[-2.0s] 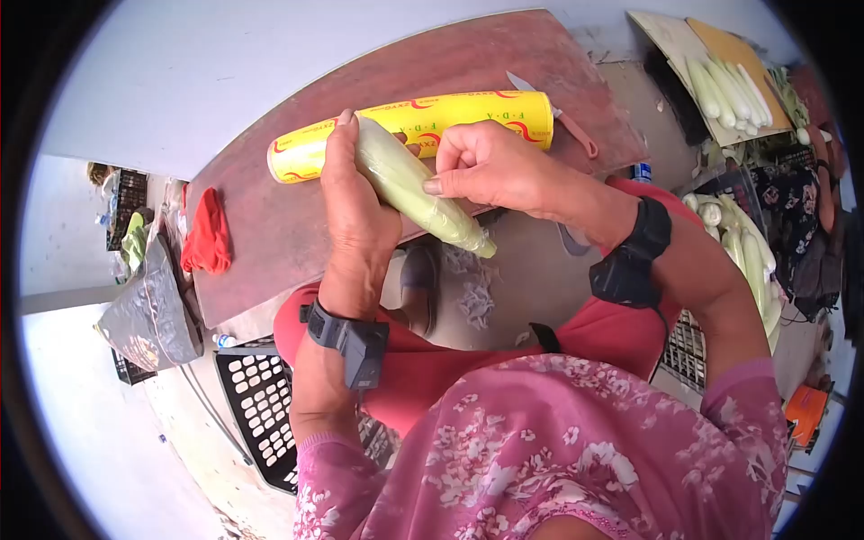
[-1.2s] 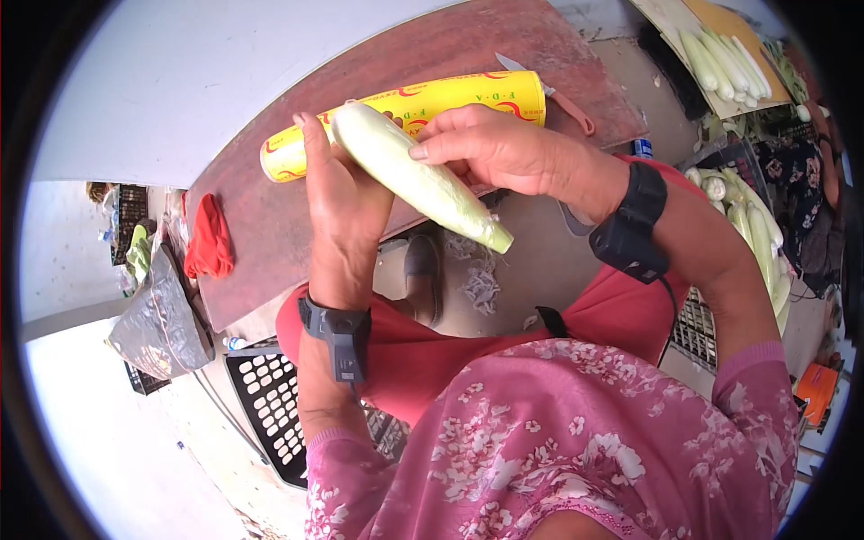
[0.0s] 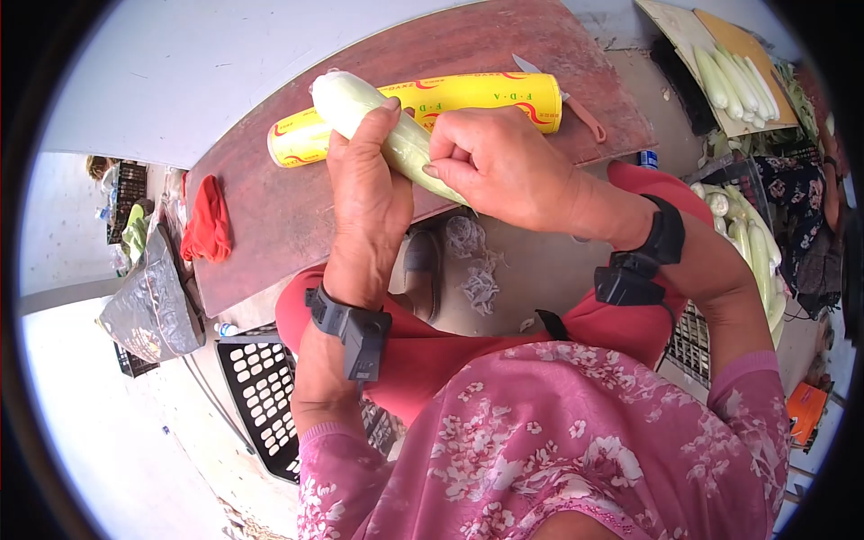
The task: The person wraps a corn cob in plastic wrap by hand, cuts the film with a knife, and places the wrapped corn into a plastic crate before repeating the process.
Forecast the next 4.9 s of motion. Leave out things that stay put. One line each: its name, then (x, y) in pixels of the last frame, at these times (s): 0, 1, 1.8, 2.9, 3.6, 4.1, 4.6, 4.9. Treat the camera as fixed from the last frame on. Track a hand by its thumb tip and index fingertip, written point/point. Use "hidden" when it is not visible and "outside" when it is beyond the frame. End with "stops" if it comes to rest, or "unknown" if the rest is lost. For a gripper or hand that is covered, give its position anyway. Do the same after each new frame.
pale green cob in plastic wrap: (396, 139) (407, 138) (421, 150) (415, 156) (394, 142) (384, 147) (394, 151) (385, 146)
left hand: (386, 106)/(377, 95) (400, 104)/(395, 94) (413, 103)/(410, 98) (353, 89)/(409, 93) (383, 106)/(396, 104) (374, 106)/(386, 106) (393, 107)/(399, 109) (378, 104)/(388, 106)
right hand: (436, 164)/(446, 154) (441, 147)/(450, 144) (459, 142)/(456, 127) (433, 158)/(415, 166) (437, 147)/(436, 148) (451, 182)/(449, 173) (467, 192)/(459, 183) (475, 207)/(468, 193)

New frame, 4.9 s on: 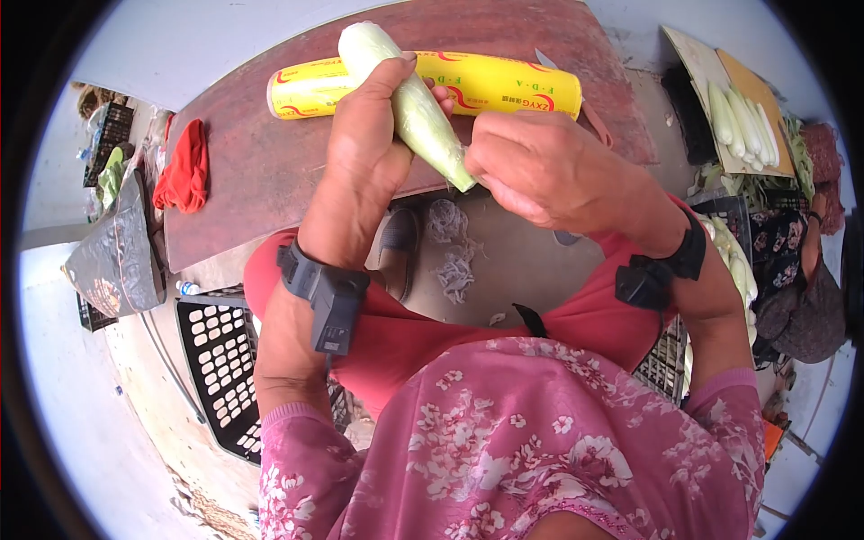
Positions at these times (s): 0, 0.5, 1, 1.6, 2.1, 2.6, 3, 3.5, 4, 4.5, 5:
pale green cob in plastic wrap: (406, 104) (416, 107) (416, 108) (412, 103) (414, 105) (413, 102) (416, 100) (427, 111) stops
left hand: (408, 60)/(414, 66) (422, 63)/(427, 69) (425, 63)/(429, 71) (417, 60)/(423, 67) (425, 61)/(419, 64) (423, 60)/(415, 63) (426, 64)/(419, 67) (438, 65)/(436, 70) (444, 72)/(444, 74) (448, 73)/(447, 75) (438, 67)/(437, 70)
right hand: (491, 185)/(490, 168) (489, 175)/(492, 164) (488, 193)/(489, 173) (514, 216)/(514, 198) (475, 195)/(475, 180) (482, 176)/(487, 170) (493, 196)/(492, 182) (491, 156)/(490, 144) (482, 158)/(483, 147) (479, 155)/(480, 143) (484, 150)/(481, 136)

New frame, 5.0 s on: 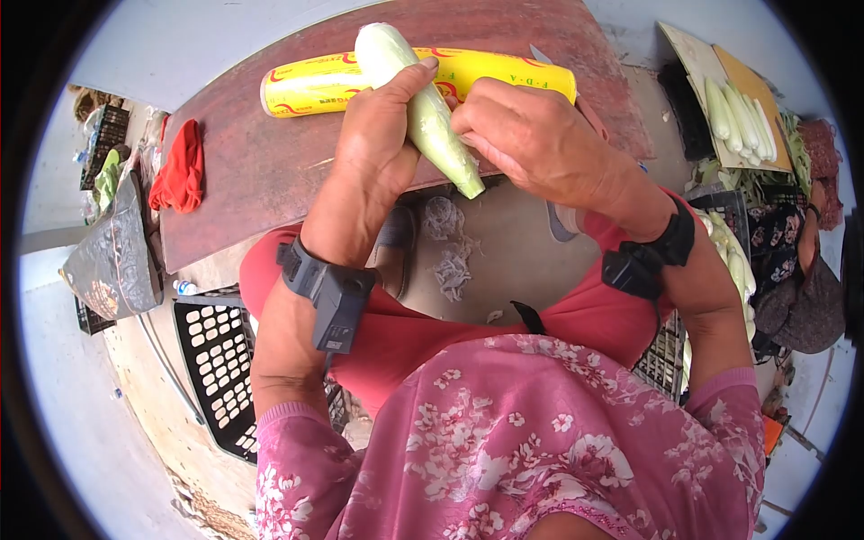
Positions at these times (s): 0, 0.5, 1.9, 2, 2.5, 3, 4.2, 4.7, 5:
pale green cob in plastic wrap: (417, 108) (415, 106) (416, 100) (416, 100) (418, 102) (416, 103) (380, 87) (356, 88) (366, 87)
left hand: (431, 61)/(430, 65) (429, 61)/(429, 65) (413, 51)/(415, 61) (414, 51)/(416, 61) (418, 56)/(422, 62) (421, 56)/(419, 62) (363, 41)/(369, 43) (348, 42)/(355, 48) (371, 44)/(372, 48)
right hand: (477, 144)/(475, 130) (479, 150)/(478, 138) (508, 161)/(508, 152) (509, 161)/(508, 156) (509, 180)/(509, 180) (515, 194)/(508, 188) (485, 183)/(499, 167) (453, 106)/(452, 144) (439, 126)/(454, 155)

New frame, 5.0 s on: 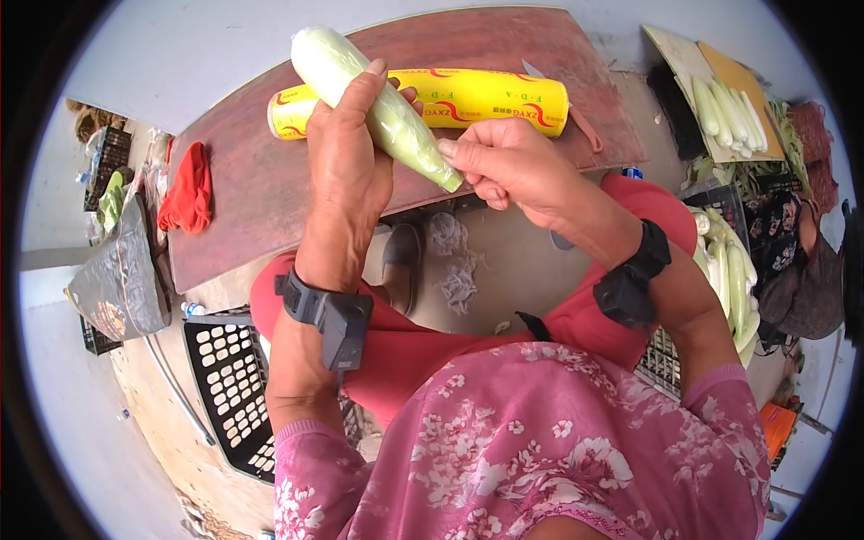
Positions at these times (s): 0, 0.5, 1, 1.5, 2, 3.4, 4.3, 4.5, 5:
left hand: (377, 67)/(377, 71) (369, 63)/(367, 68) (353, 61)/(355, 64) (363, 65)/(367, 67) (373, 67)/(377, 68) (371, 68)/(372, 73) (361, 73)/(366, 78) (358, 71)/(361, 77) (371, 69)/(367, 75)
right hand: (443, 143)/(458, 169) (460, 138)/(465, 163) (469, 144)/(471, 160) (453, 164)/(443, 142) (461, 154)/(461, 149) (468, 197)/(479, 186) (442, 207)/(449, 200) (454, 175)/(451, 180) (449, 169)/(467, 179)

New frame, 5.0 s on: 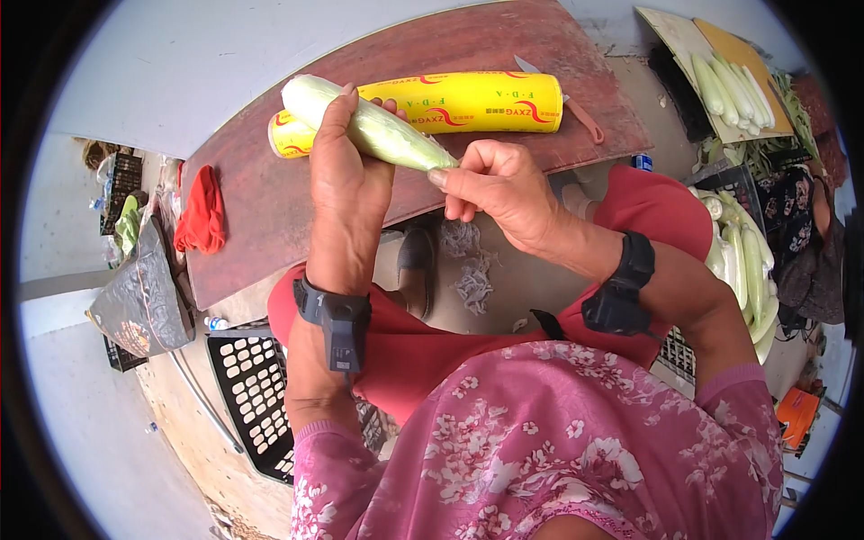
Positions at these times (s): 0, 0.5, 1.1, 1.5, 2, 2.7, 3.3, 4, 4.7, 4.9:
pale green cob in plastic wrap: (365, 123) (374, 128) (360, 124) (377, 121) (390, 126) (378, 115) (397, 139) (404, 80) (409, 44) (441, 46)
left hand: (352, 90)/(353, 94) (349, 94)/(358, 98) (346, 92)/(348, 92) (384, 93)/(376, 93) (391, 94)/(385, 95) (398, 86)/(384, 92) (343, 73)/(374, 87) (501, 152)/(494, 131) (464, 131)/(468, 117) (476, 139)/(481, 121)
right hand: (437, 180)/(457, 188) (433, 194)/(440, 196) (451, 130)/(466, 93) (426, 188)/(447, 158) (443, 207)/(442, 213) (426, 177)/(436, 133) (433, 214)/(443, 198) (448, 181)/(442, 142) (504, 135)/(508, 134) (521, 33)/(480, 50)

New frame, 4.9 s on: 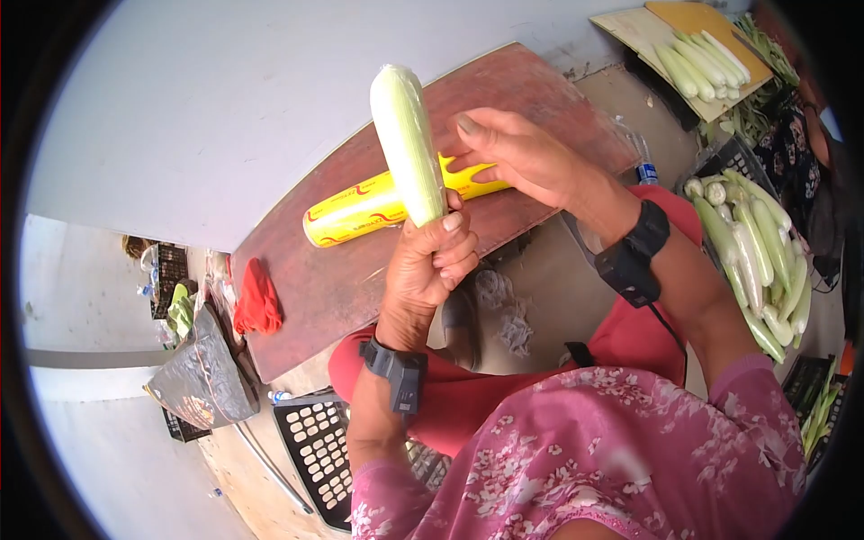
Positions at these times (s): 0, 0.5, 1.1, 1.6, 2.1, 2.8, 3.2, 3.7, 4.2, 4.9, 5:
pale green cob in plastic wrap: (409, 151) (461, 145) (473, 137) (409, 147) (402, 162) (413, 157) (422, 154) (414, 156) stops
left hand: (452, 219)/(457, 200) (499, 244)/(508, 214) (511, 205)/(498, 224) (470, 200)/(456, 221) (457, 205)/(459, 207) (464, 208)/(464, 213) (470, 210)/(462, 222) (462, 207)/(455, 223) (458, 202)/(465, 201) (460, 203)/(462, 208) (461, 206)/(460, 212)
right hand: (461, 123)/(445, 138) (477, 76)/(425, 106) (474, 70)/(446, 84) (451, 108)/(454, 97) (435, 183)/(426, 169) (440, 184)/(439, 178) (448, 185)/(450, 176) (450, 187)/(444, 182) (449, 196)/(449, 184) (455, 193)/(457, 188) (453, 185)/(452, 177)

